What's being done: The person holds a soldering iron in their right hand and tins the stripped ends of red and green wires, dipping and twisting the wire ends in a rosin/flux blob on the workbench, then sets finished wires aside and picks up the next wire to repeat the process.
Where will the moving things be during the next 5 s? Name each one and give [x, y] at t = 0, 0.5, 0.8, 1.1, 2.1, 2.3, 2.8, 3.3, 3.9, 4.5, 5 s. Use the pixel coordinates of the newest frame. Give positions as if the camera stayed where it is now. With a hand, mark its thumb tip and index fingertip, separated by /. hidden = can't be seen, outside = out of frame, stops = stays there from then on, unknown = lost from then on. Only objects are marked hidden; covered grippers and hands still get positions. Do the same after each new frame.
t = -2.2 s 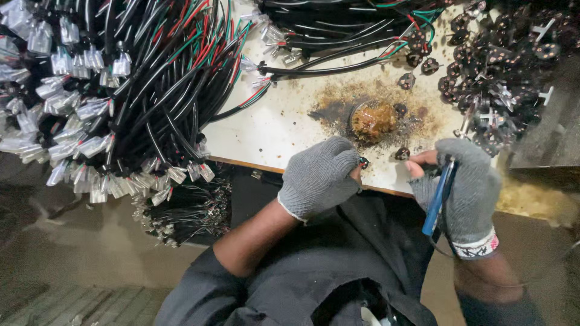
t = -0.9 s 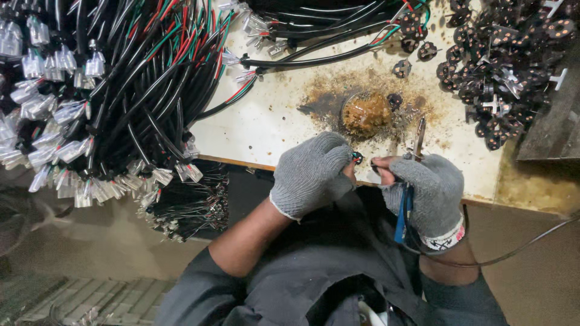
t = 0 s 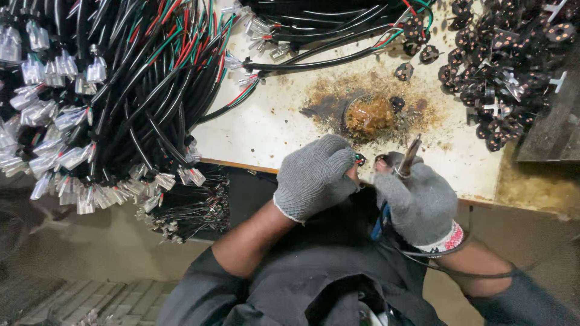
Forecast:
blue-handled soldering iron: [399, 181] [404, 182] [411, 183] [405, 182] [414, 176] [406, 173] [402, 169] [438, 184] [429, 186] [429, 178] [420, 179]
black cable with red and green wires: hidden hidden hidden hidden hidden hidden hidden [356, 186] [353, 179] [345, 173] [345, 174]
round black connector: [381, 160] [378, 152] [378, 147] [376, 147] [381, 153] [378, 152] [367, 150] stops
left hand: [354, 166]/[349, 163] [353, 166]/[346, 161] [354, 174]/[348, 169] [356, 182]/[348, 174] [457, 23]/outside [383, 254]/[389, 248] [148, 83]/[138, 90] [343, 197]/[341, 192] [352, 189]/[348, 177] [353, 180]/[350, 175] [356, 180]/[351, 175]
right hand: [381, 181]/[372, 173] [372, 161]/[384, 167] [373, 174]/[379, 150] [362, 174]/[372, 161] [399, 160]/[409, 156] [386, 166]/[390, 161] [370, 159]/[380, 152] [390, 175]/[393, 168] [378, 172]/[400, 163] [372, 182]/[390, 170] [368, 176]/[387, 169]

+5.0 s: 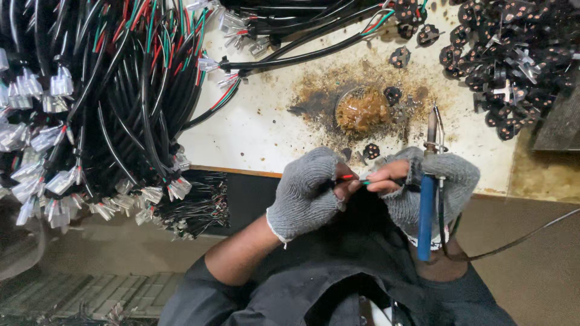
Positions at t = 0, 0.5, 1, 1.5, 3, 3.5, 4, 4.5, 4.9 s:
blue-handled soldering iron: [429, 181] [446, 191] [422, 168] [397, 179] [391, 221] [390, 221] [391, 221] [424, 196] [412, 181]
black cable with red and green wires: [344, 179] [335, 190] [316, 128] [332, 170] [352, 165] stops
round black connector: [371, 151] [371, 151] [371, 150] [354, 158] stops
left hand: [356, 186]/[350, 180] [351, 184]/[336, 182] [339, 132]/[320, 129] [344, 174]/[336, 169] [352, 171]/[341, 167] [352, 177]/[343, 165] [351, 178]/[344, 166] [353, 171]/[347, 162] [353, 176]/[344, 164]
right hand: [370, 179]/[391, 171] [375, 179]/[396, 165] [382, 152]/[390, 145] [362, 169]/[373, 168] [380, 218]/[378, 205] [377, 214]/[380, 217] [380, 217]/[378, 206] [391, 193]/[396, 179] [368, 176]/[399, 162]

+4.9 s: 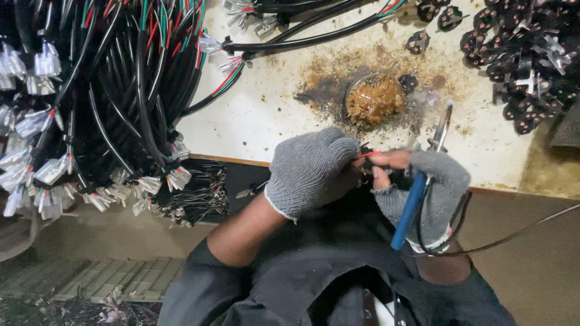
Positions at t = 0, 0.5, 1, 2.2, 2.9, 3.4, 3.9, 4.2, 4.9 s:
blue-handled soldering iron: [423, 177] [434, 192] [420, 196] [442, 176] [438, 181] [433, 195] [403, 174] [401, 175] [401, 214]
black cable with red and green wires: [360, 158] [359, 157] [355, 166] [315, 107] [315, 136] [362, 184] [348, 157] stops
round black connector: [365, 151] [365, 151] [363, 149] [315, 66] [309, 89] [374, 176] [354, 149] stops
left hand: [360, 170]/[351, 158] [355, 167]/[349, 159] [355, 185]/[355, 168] [337, 111]/[323, 107] [334, 141]/[322, 139] [354, 222]/[347, 207] [350, 165]/[340, 158] [350, 168]/[342, 157] [347, 164]/[339, 160]
right hand: [377, 171]/[410, 157] [370, 180]/[385, 163] [386, 181]/[384, 175] [390, 149]/[400, 151] [386, 164]/[419, 163] [378, 179]/[397, 171] [363, 164]/[371, 147] [363, 164]/[369, 149] [372, 200]/[381, 181]

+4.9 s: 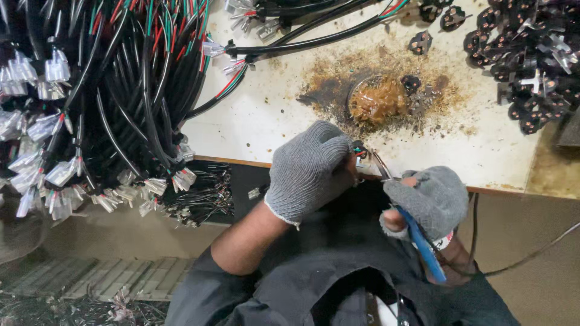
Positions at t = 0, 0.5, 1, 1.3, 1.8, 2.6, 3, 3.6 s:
blue-handled soldering iron: [406, 216] [392, 216] [403, 217] [392, 218] [412, 219] [492, 109] [489, 97] [448, 174]
round black connector: [411, 83] [411, 83] [411, 83] [411, 83] [411, 83] [411, 83] [416, 98] [396, 157]
left hand: [351, 165]/[343, 161] [354, 163]/[347, 153] [350, 169]/[344, 159] [353, 169]/[345, 160] [353, 160]/[347, 156] stops
right hand: [376, 201]/[386, 182] [379, 200]/[384, 201] [384, 199]/[382, 186] [380, 203]/[378, 194] [383, 202]/[393, 188] [430, 103]/[449, 90] [433, 86]/[480, 69] [398, 155]/[405, 153]

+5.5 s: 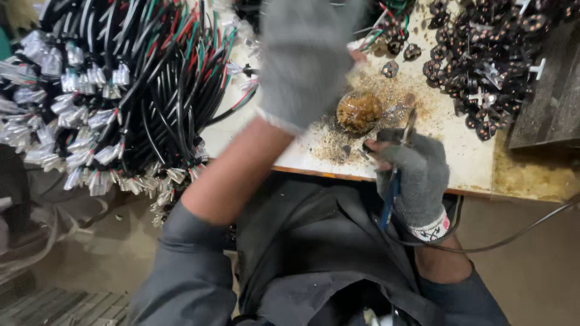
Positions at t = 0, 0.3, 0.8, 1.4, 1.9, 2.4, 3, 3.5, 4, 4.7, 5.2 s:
blue-handled soldering iron: [398, 170] [390, 170] [393, 176] [399, 191] [406, 225] [437, 183] [419, 181] [422, 180] [398, 167] [412, 180] [397, 208]
black cable with red and green wires: hidden hidden [175, 101] [347, 190] [339, 183] [339, 175] [346, 177] [330, 172] [318, 130] [343, 165] [347, 162]
round black connector: [369, 147] [367, 145] [364, 147] [365, 148] [365, 148] [365, 148] [365, 148] [365, 148] [365, 147] [351, 154] [351, 155]
right hand: [381, 150]/[381, 144] [375, 155]/[377, 155] [359, 160]/[377, 154] [357, 184]/[362, 180] [363, 208]/[362, 195] [406, 182]/[388, 174] [366, 179]/[377, 173] [371, 167]/[391, 162] [370, 156]/[386, 155] [378, 190]/[381, 166] [373, 202]/[379, 184]

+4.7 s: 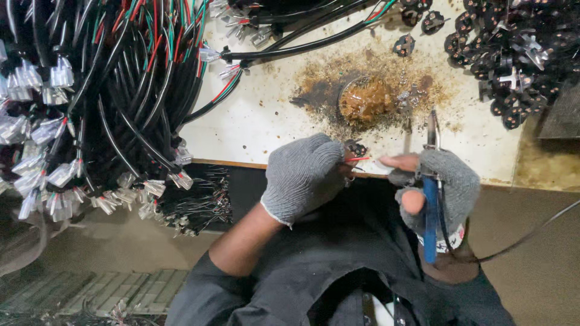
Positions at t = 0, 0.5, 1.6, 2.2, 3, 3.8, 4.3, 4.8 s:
blue-handled soldering iron: [430, 186] [408, 209] [393, 214] [399, 216] [404, 215] [413, 210] [417, 207] [415, 200]
right hand: [392, 201]/[391, 164] [382, 203]/[387, 180] [377, 203]/[373, 186] [380, 203]/[377, 187] [385, 196]/[385, 185] [384, 196]/[387, 181] [390, 192]/[396, 182] [392, 181]/[398, 179]

